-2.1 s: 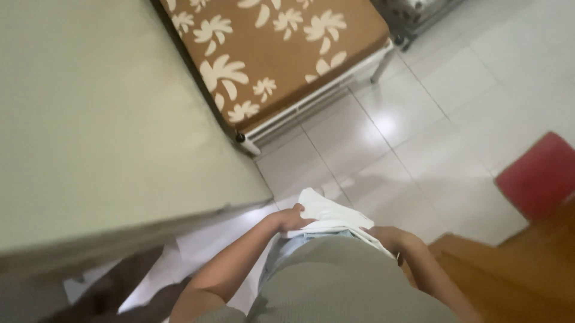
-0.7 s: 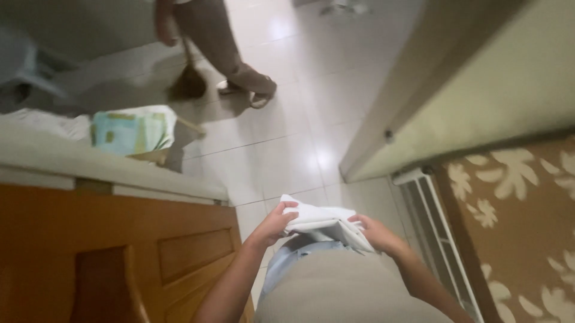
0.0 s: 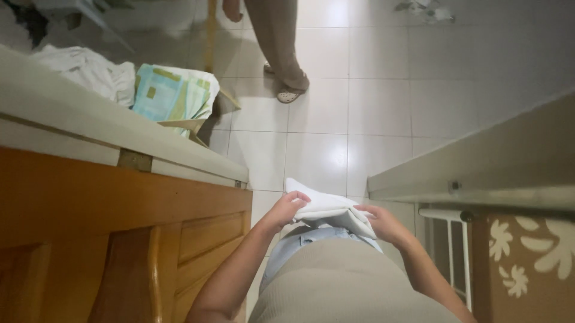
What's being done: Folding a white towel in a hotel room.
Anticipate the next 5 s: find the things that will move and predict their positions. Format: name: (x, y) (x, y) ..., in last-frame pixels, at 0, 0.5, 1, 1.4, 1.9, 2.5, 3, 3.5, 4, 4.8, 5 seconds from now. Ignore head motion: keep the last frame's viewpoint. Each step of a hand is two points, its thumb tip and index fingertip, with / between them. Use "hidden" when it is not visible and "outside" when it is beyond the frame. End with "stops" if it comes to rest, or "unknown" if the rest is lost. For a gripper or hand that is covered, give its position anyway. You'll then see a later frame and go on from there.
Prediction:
white towel: (327, 208) (344, 154) (349, 152) (349, 151) (353, 154) (355, 154) (357, 153) (355, 153) (367, 130) (375, 131) (374, 129)
left hand: (305, 202)/(310, 201) (329, 164)/(327, 167) (335, 157)/(332, 166) (342, 162)/(337, 170) (345, 164)/(338, 170) (346, 165)/(339, 162) (348, 166)/(342, 161) (346, 163)/(342, 159) (337, 143)/(338, 139) (387, 147)/(376, 123) (384, 149)/(377, 122)
right hand: (357, 220)/(354, 208) (379, 157)/(374, 157) (380, 146)/(372, 143) (378, 148)/(373, 145) (381, 150)/(375, 147) (384, 150)/(378, 148) (384, 151)/(377, 148) (386, 150)/(379, 148) (413, 125)/(410, 116) (389, 143)/(382, 133) (390, 142)/(383, 133)

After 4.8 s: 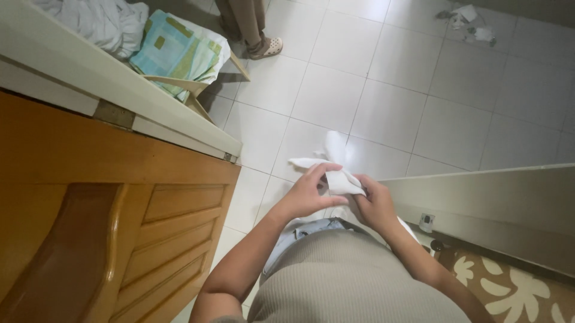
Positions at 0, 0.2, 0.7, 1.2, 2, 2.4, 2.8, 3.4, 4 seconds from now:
white towel: (340, 175) (339, 173) (333, 182) (331, 174) (337, 179) (338, 185) (339, 187) (335, 182) (339, 195)
left hand: (344, 197)/(341, 167) (342, 197)/(342, 167) (343, 185)/(334, 161) (339, 176)/(328, 168) (339, 193)/(328, 166) (327, 191)/(329, 177) (310, 190)/(312, 178) (289, 174)/(285, 159) (339, 198)/(341, 184)
right hand: (353, 188)/(349, 177) (353, 189)/(349, 177) (345, 195)/(342, 183) (342, 191)/(342, 185) (354, 187)/(351, 177) (359, 197)/(354, 178) (370, 190)/(359, 176) (376, 181)/(370, 168) (348, 200)/(343, 182)

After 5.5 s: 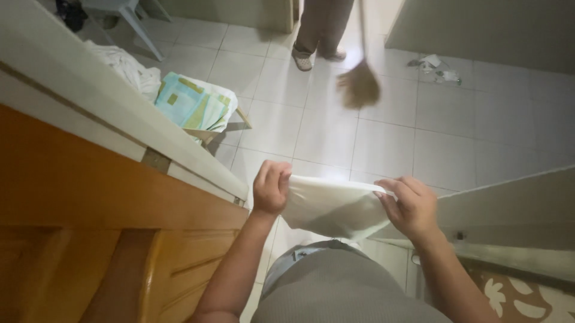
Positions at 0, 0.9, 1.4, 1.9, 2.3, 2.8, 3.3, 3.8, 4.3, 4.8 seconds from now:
white towel: (334, 205) (310, 189) (303, 175) (285, 234) outside outside outside outside outside outside
left hand: (287, 169)/(286, 167) (279, 201)/(266, 198) (277, 203)/(266, 202) (270, 269)/(259, 267) outside outside outside outside outside outside
right hand: (379, 190)/(379, 184) (346, 175)/(345, 168) (329, 150)/(322, 145) (300, 186)/(292, 190) (290, 258)/(278, 244) outside outside outside outside outside

